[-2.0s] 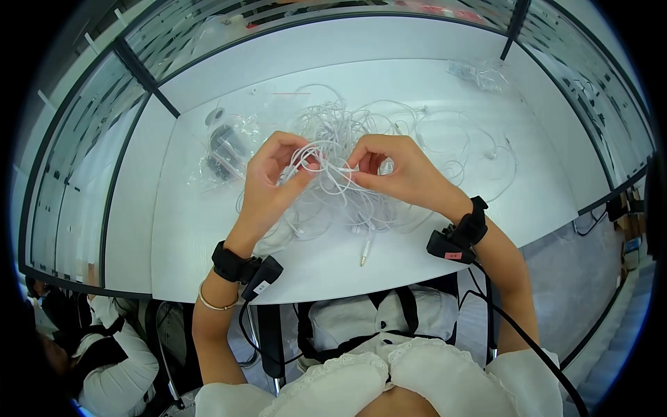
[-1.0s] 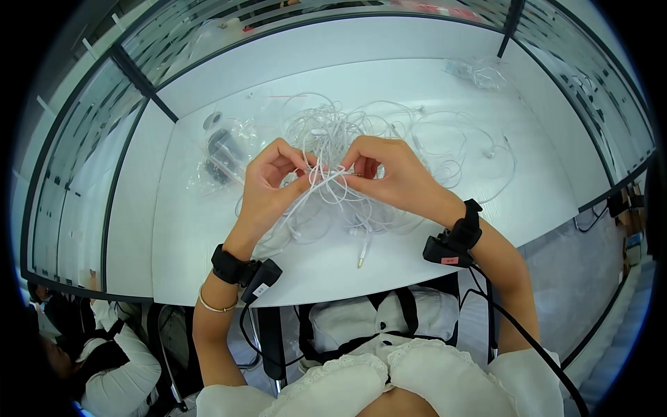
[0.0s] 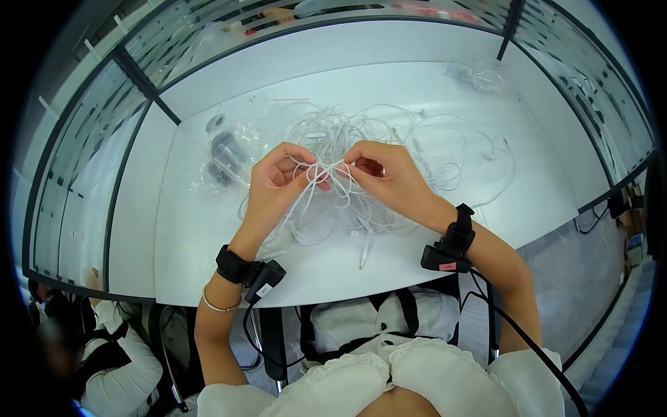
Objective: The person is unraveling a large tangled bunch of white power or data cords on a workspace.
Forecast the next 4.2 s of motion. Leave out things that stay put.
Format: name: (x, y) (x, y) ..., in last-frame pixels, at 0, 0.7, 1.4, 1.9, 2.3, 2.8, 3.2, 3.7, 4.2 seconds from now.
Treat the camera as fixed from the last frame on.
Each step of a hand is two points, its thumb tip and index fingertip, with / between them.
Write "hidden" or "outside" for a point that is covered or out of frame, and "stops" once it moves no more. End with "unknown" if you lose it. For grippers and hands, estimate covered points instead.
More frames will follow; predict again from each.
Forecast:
left hand: (318, 171)/(314, 161) (319, 174)/(316, 164) (320, 173)/(317, 165) (323, 176)/(322, 167) (320, 178)/(322, 171) (303, 162)/(305, 154) (316, 173)/(318, 163) (304, 179)/(309, 135) (321, 181)/(318, 139)
right hand: (344, 171)/(348, 170) (345, 174)/(346, 169) (344, 176)/(346, 165) (341, 175)/(341, 163) (344, 182)/(328, 164) (357, 198)/(334, 178) (371, 160)/(345, 149) (342, 182)/(343, 176) (335, 183)/(335, 167)

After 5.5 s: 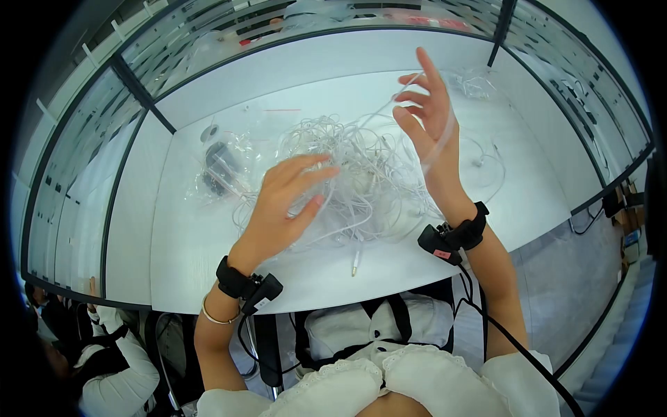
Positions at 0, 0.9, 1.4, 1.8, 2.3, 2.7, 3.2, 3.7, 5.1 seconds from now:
tangled bunch of white cords: (342, 180) (339, 182) (334, 183) (335, 184) (332, 184) (332, 183) (330, 185) (328, 184) (327, 192)
left hand: (314, 198)/(334, 176) (304, 188)/(305, 185) (285, 188)/(281, 170) (215, 156)/(213, 162) (172, 158)/(193, 158) (191, 149)/(229, 155) (216, 161)/(262, 194) (246, 168)/(292, 208) (312, 199)/(319, 174)
right hand: (399, 108)/(418, 57) (371, 145)/(370, 119) (339, 169)/(346, 173) (398, 106)/(404, 130) (404, 102)/(414, 123) (382, 128)/(385, 108) (330, 220)/(321, 208) (330, 230)/(325, 215) (326, 206)/(330, 199)

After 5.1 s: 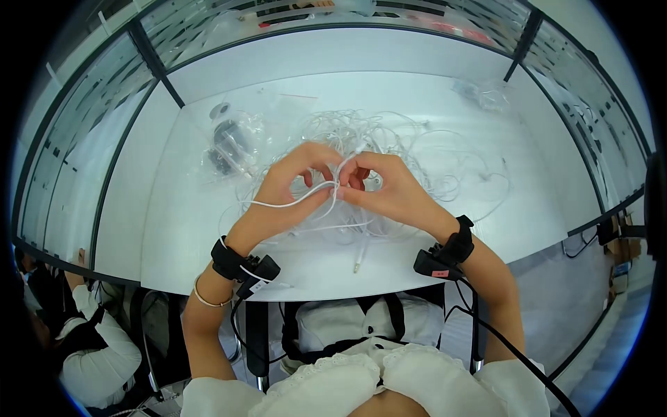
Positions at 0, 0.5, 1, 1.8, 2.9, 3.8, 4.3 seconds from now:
tangled bunch of white cords: (344, 181) (348, 179) (354, 177) (359, 175) (352, 169) stops
left hand: (328, 187)/(339, 161) (330, 185)/(327, 176) (330, 183)/(323, 165) (334, 189)/(328, 182) (319, 183)/(317, 178) (278, 172)/(285, 173) (274, 145)/(264, 161)
right hand: (341, 196)/(346, 189) (346, 187)/(355, 184) (355, 166)/(359, 173) (361, 169)/(366, 158) (390, 136)/(398, 134) (491, 94)/(477, 93) (432, 102)/(437, 125)

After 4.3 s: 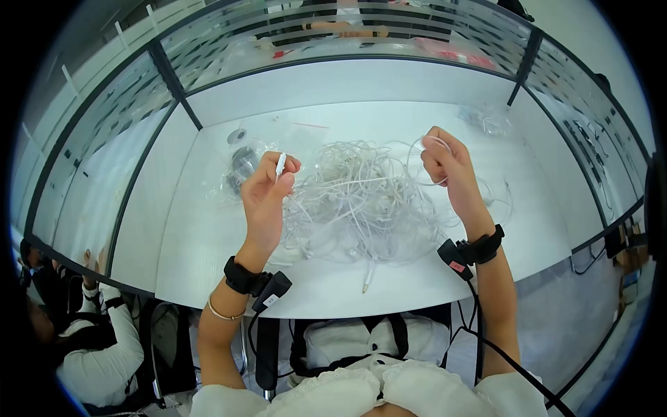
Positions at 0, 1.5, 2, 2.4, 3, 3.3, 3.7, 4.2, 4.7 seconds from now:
left hand: (290, 177)/(282, 190) (317, 206)/(327, 187) (321, 197)/(319, 194) (324, 192)/(319, 191) (316, 208)/(342, 198) (314, 204)/(345, 199) (317, 195)/(337, 193) (333, 214)/(333, 202) (331, 199)/(333, 192)
right hand: (429, 137)/(435, 158) (365, 197)/(377, 195) (373, 190)/(377, 185) (361, 194)/(372, 190) (375, 182)/(383, 178) (378, 181)/(385, 177) (372, 191)/(378, 187) (363, 208)/(367, 203) (392, 162)/(393, 157)

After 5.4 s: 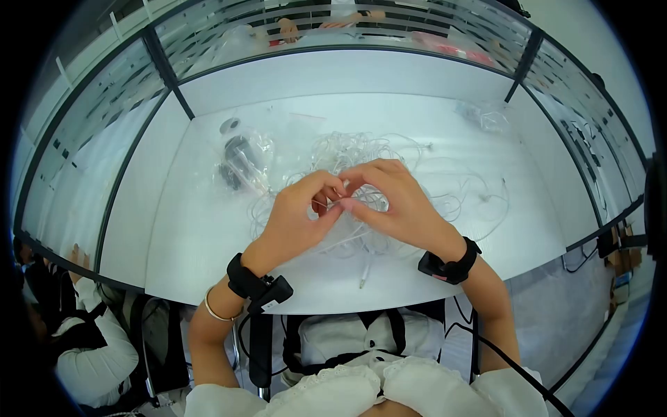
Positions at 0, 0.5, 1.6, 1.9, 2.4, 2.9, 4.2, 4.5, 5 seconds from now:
left hand: (344, 206)/(346, 191) (295, 158)/(292, 154) (359, 165)/(358, 158) (327, 148)/(325, 144) (317, 152)/(317, 150) (351, 193)/(350, 191) (333, 167)/(322, 170) (333, 166)/(331, 163) (355, 203)/(357, 184)
right hand: (349, 204)/(345, 186) (367, 192)/(362, 185) (316, 99)/(324, 102) (326, 129)/(319, 114) (330, 136)/(325, 144) (333, 126)/(337, 154) (326, 162)/(327, 153) (335, 140)/(340, 134) (433, 51)/(435, 47)

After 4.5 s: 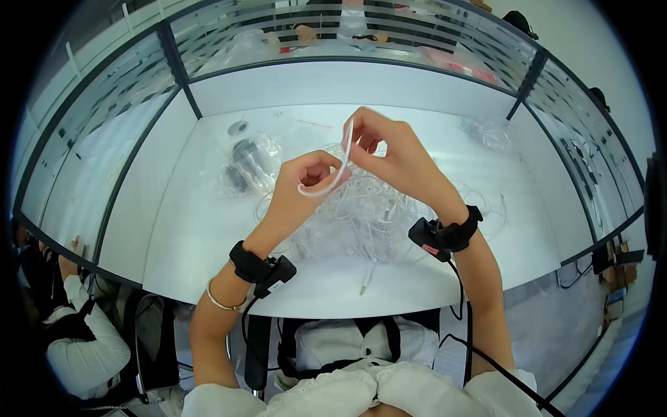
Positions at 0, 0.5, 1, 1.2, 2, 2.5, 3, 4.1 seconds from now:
left hand: (344, 174)/(342, 172) (363, 211)/(366, 193) (367, 225)/(365, 207) (365, 226)/(362, 210) (302, 142)/(303, 140) (316, 152)/(317, 148) (337, 171)/(333, 159) (334, 176)/(330, 166)
right hand: (349, 150)/(354, 145) (448, 73)/(448, 69) (459, 71)/(412, 93) (467, 69)/(416, 82) (439, 102)/(438, 122) (413, 144)/(416, 153) (357, 174)/(350, 155) (346, 161)/(355, 166)

